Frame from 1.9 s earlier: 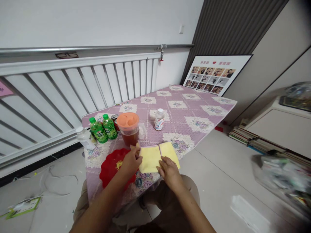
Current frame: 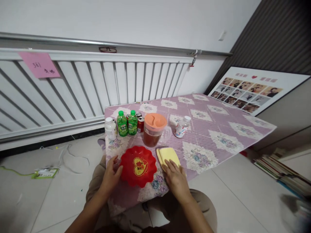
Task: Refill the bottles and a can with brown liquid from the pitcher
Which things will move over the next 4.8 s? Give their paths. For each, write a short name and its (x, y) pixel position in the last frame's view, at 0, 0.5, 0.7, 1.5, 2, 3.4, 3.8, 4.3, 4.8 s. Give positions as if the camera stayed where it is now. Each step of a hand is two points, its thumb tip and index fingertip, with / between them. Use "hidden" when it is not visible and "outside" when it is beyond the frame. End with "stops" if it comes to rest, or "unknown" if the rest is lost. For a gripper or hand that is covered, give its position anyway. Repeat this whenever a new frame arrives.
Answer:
clear plastic bottle: (111, 129) (111, 129) (111, 129) (111, 127) (104, 129) (107, 161) (118, 161) (140, 170) (144, 170)
white bottle cap: (109, 120) (109, 120) (109, 120) (110, 120) (99, 122) (94, 153) (108, 153) (146, 167) (147, 170)
left hand: (121, 164)/(118, 155) (124, 164)/(126, 157) (124, 163)/(125, 157) (116, 131)/(108, 124) (111, 136)/(103, 132) (115, 166)/(105, 160) (124, 169)/(116, 159) (139, 180)/(136, 161) (140, 180)/(139, 160)
right hand: (169, 174)/(160, 166) (148, 171)/(152, 160) (148, 170)/(151, 160) (155, 165)/(156, 160) (158, 166)/(156, 161) (159, 189)/(157, 177) (161, 189)/(160, 177) (146, 176)/(150, 161) (146, 169)/(150, 159)

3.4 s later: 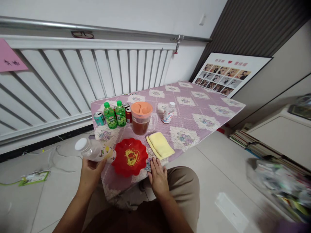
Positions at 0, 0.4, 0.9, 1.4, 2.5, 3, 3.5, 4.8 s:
clear plastic bottle: (98, 151) (110, 150) (132, 155) (136, 155) (132, 151) (132, 150) hidden (133, 151)
white bottle cap: (82, 144) (96, 143) (135, 149) (137, 151) (129, 146) (129, 143) (129, 144) (137, 141)
left hand: (107, 155)/(96, 151) (116, 156)/(107, 149) (132, 164)/(127, 148) (133, 164)/(130, 147) (134, 160)/(129, 144) (134, 159)/(129, 142) unknown
right hand: (151, 170)/(149, 160) (153, 169)/(151, 159) (137, 158)/(139, 145) (136, 152)/(139, 143) (128, 148)/(132, 142) (129, 146)/(132, 135) (128, 146)/(137, 133) (136, 143)/(140, 139)

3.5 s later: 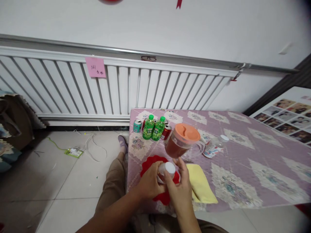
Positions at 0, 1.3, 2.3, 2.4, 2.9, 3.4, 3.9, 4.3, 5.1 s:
white bottle cap: (170, 168) (182, 170) (184, 194) (183, 197) (166, 213) (153, 195) (140, 154) (146, 150) (146, 151)
right hand: (166, 169)/(176, 158) (178, 172)/(181, 167) (187, 194)/(182, 192) (186, 196)/(180, 194) (172, 198)/(164, 203) (162, 195)/(156, 195) (153, 202)/(150, 203) (149, 205)/(146, 207) (142, 215)/(141, 213)

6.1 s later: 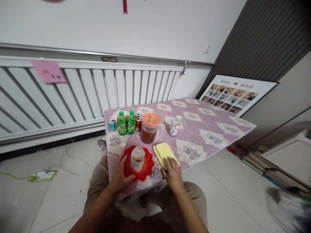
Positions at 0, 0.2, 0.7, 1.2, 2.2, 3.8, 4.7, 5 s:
yellow cloth: (166, 155) (166, 155) (166, 155) (162, 160) (162, 164) stops
clear plastic bottle: (138, 159) (138, 159) (138, 159) (138, 159) (139, 158) (135, 152) stops
pitcher with orange lid: (150, 127) (150, 127) (150, 127) (150, 127) (151, 127) (166, 140) (162, 145) (160, 146)
left hand: (133, 174)/(127, 155) (133, 174)/(127, 155) (133, 173)/(127, 156) (133, 174)/(127, 157) (141, 167)/(133, 147) (137, 160)/(133, 145) stops
right hand: (164, 167)/(163, 159) (166, 165)/(162, 160) (167, 167)/(164, 159) (156, 171)/(155, 163) (164, 125)/(163, 129) (179, 129)/(182, 136) (172, 133)/(176, 137) (168, 133)/(173, 139)

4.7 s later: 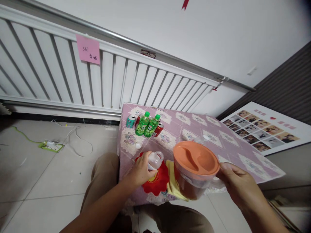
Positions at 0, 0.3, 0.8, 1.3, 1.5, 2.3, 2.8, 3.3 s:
pitcher with orange lid: (194, 170) (192, 171) (189, 170) stops
right hand: (217, 163)/(214, 168) (213, 162)/(212, 169) (208, 159)/(210, 170) (205, 159)/(208, 167) (204, 158)/(208, 167) (201, 157)/(211, 168) (203, 156)/(213, 167) (201, 156)/(206, 164)

